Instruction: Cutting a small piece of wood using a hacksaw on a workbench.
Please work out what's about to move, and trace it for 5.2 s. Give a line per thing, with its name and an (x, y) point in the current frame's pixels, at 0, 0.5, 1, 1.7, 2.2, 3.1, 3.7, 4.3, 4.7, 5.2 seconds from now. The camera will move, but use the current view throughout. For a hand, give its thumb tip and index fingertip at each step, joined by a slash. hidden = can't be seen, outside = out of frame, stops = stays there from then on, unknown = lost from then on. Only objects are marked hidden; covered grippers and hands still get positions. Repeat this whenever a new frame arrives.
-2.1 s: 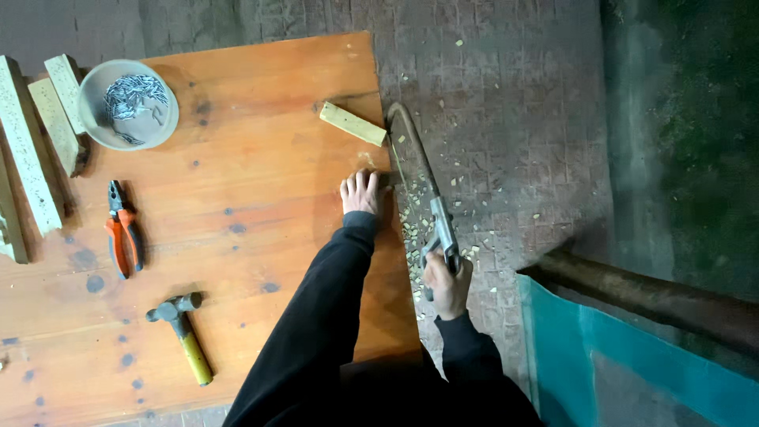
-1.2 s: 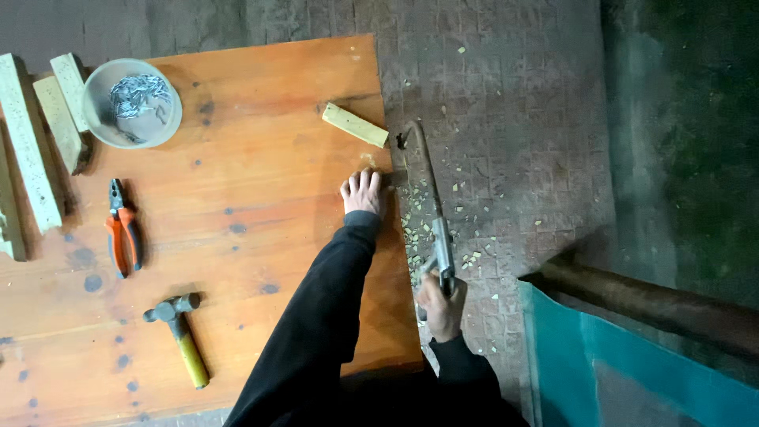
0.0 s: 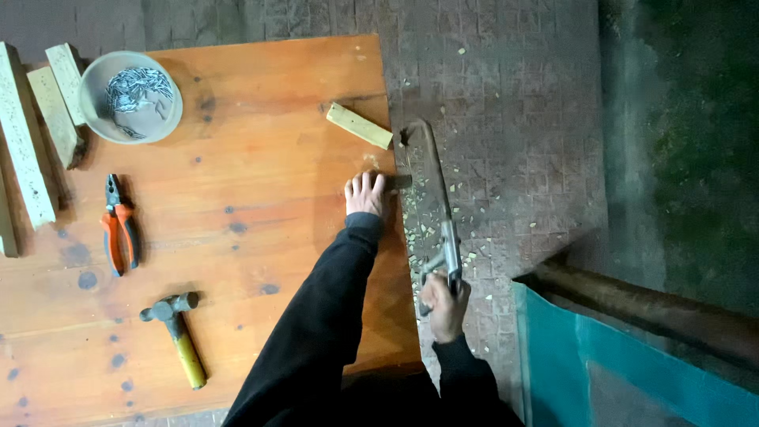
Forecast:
metal hacksaw: (446, 217) (428, 157) (447, 214) (441, 213) (434, 161) (432, 183) (433, 183) (434, 194) (438, 187) (456, 215)
right hand: (430, 273)/(431, 298) (412, 200)/(415, 219) (429, 270)/(430, 295) (424, 272)/(424, 295) (417, 205)/(417, 224) (429, 240)/(425, 239) (419, 230)/(435, 233) (417, 240)/(419, 252) (420, 227)/(425, 235) (438, 267)/(441, 294)

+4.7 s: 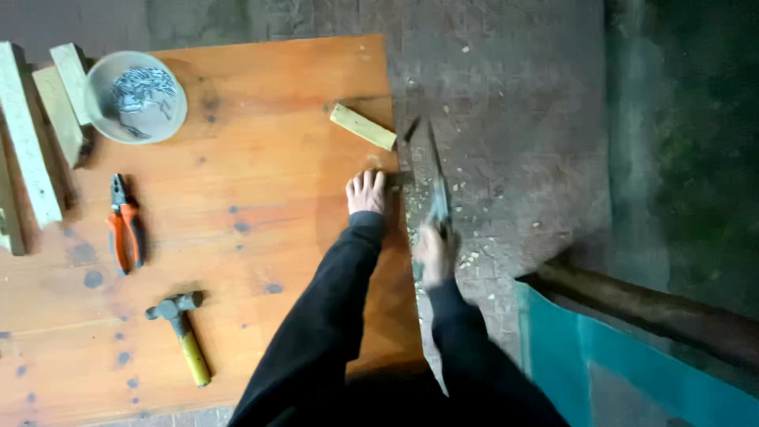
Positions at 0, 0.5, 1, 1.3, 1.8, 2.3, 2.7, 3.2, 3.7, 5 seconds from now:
metal hacksaw: (439, 186) (457, 215) (445, 208) (427, 158) (426, 160) (440, 205) (459, 208) (476, 233) (475, 256) (483, 279)
small dark wood piece: (391, 179) (388, 180) (390, 180) (391, 182) (391, 181) (390, 180) (391, 181) (392, 189) (390, 203) (379, 196)
left hand: (394, 191)/(381, 178) (381, 188)/(378, 178) (392, 191)/(379, 181) (388, 190)/(380, 180) (389, 190)/(380, 181) (386, 190)/(380, 179) (390, 193)/(380, 180) (390, 191)/(382, 186) (389, 213)/(381, 200) (371, 200)/(369, 193)
right hand: (421, 227)/(426, 235) (439, 267)/(442, 294) (431, 261)/(434, 288) (420, 194)/(421, 204) (409, 201)/(421, 205) (426, 254)/(429, 272) (443, 260)/(448, 285) (460, 284)/(467, 316) (463, 307)/(472, 336) (472, 331)/(482, 367)

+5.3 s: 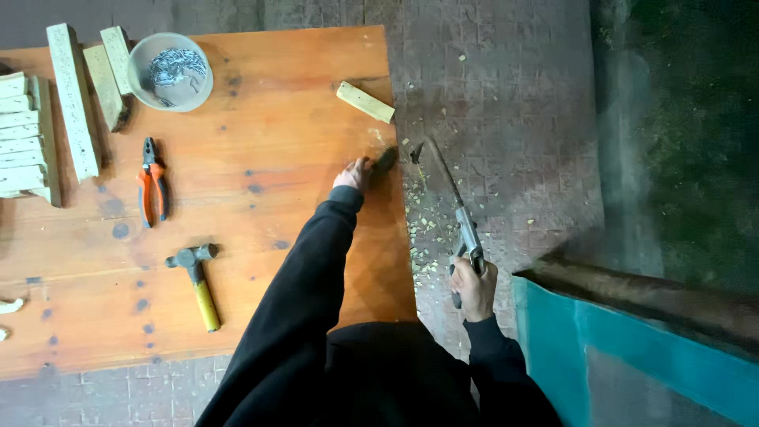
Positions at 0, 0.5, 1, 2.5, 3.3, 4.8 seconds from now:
metal hacksaw: (461, 212) (465, 212) (462, 209) (422, 183) (429, 173) (432, 166)
small dark wood piece: (381, 167) (387, 180) (387, 173) (394, 159) (395, 155) (398, 152)
left hand: (370, 171)/(369, 159) (372, 185)/(392, 171) (380, 181)/(380, 166) (389, 158)/(378, 155) (383, 147)/(375, 151) (383, 147)/(378, 150)
right hand: (453, 259)/(462, 286) (456, 258)/(465, 284) (453, 255)/(459, 283) (408, 236)/(410, 258) (422, 226)/(427, 245) (426, 217)/(429, 235)

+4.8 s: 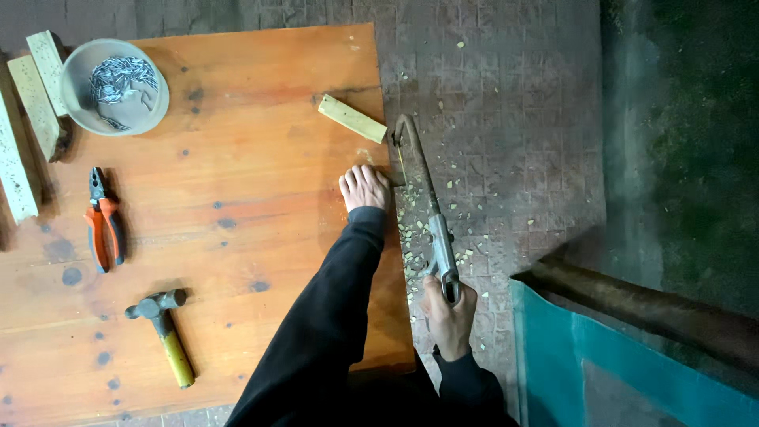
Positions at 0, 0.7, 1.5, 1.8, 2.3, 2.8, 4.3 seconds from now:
metal hacksaw: (435, 216) (429, 207) (413, 145) (413, 146) (432, 213) (411, 141) (425, 198)
right hand: (428, 278)/(432, 302) (424, 265)/(424, 290) (408, 190)/(405, 205) (406, 196)/(403, 209) (426, 274)/(427, 297) (403, 174)/(399, 186) (417, 248)/(419, 280)

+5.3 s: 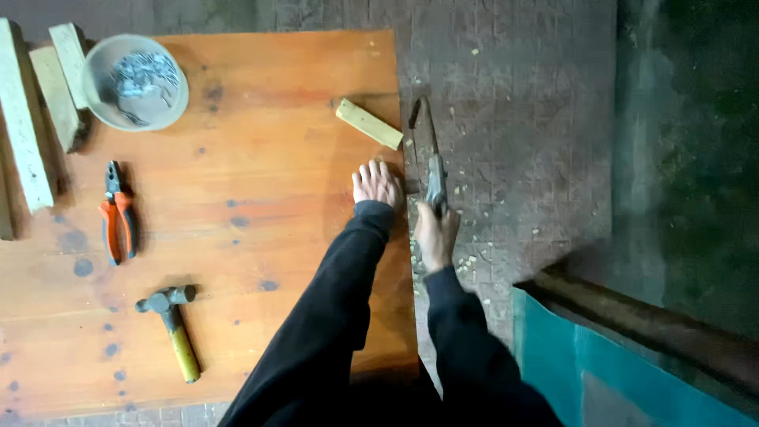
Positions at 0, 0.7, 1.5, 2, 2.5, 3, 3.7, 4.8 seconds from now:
metal hacksaw: (435, 164) (434, 154) (433, 183) (441, 180) (437, 156) (460, 215) (440, 160) (461, 172)
right hand: (420, 205)/(420, 217) (425, 194)/(426, 208) (420, 232)/(425, 249) (425, 228)/(427, 242) (426, 191)/(424, 208) (443, 266)/(446, 295) (422, 198)/(422, 214) (443, 220)/(446, 247)

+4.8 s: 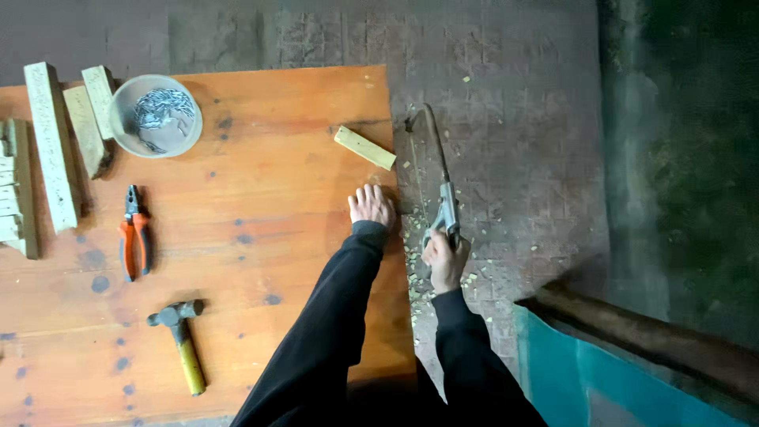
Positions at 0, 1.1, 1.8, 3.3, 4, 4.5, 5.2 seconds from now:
metal hacksaw: (446, 186) (431, 181) (430, 187) (432, 186) (427, 177) (443, 247) (451, 231)
right hand: (431, 231)/(434, 255) (418, 214)/(419, 231) (416, 221)/(418, 235) (419, 224)/(419, 240) (414, 216)/(418, 235) (428, 307)/(431, 325) (437, 271)/(442, 297)

